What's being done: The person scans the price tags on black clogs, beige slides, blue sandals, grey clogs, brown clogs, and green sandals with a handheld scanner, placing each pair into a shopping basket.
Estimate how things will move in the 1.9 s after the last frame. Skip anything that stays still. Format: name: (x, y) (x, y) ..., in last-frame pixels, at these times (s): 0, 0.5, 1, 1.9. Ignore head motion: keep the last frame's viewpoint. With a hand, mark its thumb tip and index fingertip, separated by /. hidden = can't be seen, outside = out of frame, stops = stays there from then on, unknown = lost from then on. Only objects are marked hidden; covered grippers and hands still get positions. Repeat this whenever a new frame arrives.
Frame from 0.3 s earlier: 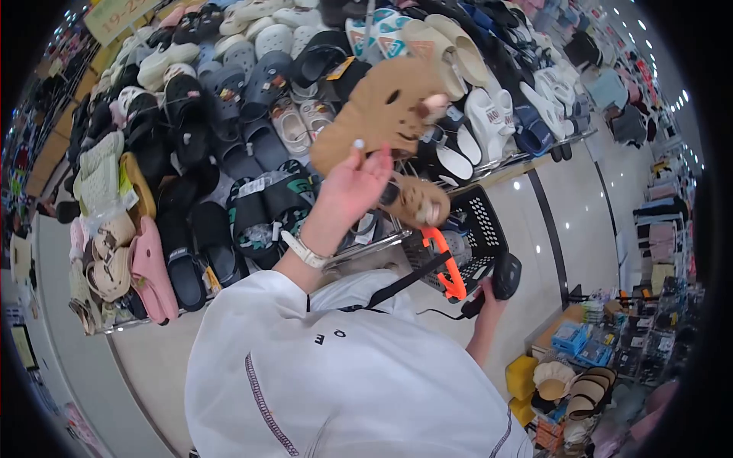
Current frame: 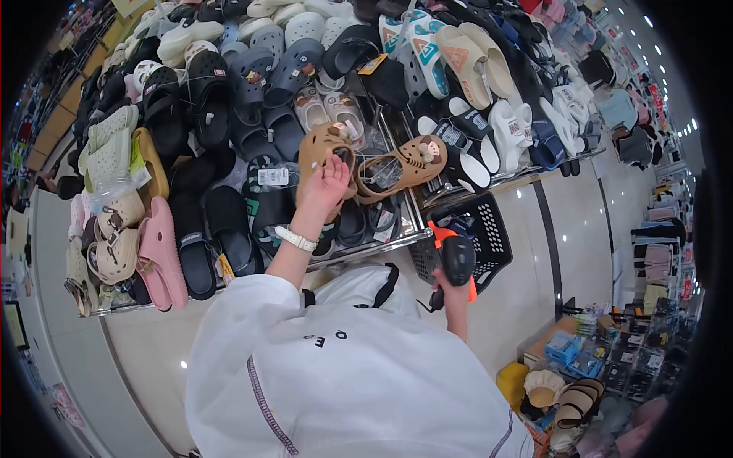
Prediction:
pair of brown clogs: (364, 167) (366, 165) (358, 169) (346, 191)
black handheld scanner: (457, 261) (436, 217) (442, 206) (395, 192)
left hand: (315, 167)/(326, 157) (343, 173)/(344, 176) (324, 192)/(319, 189) (364, 217)/(370, 203)
right hand: (437, 272)/(440, 270) (421, 236)/(424, 233) (426, 225)/(431, 223) (375, 215)/(384, 199)

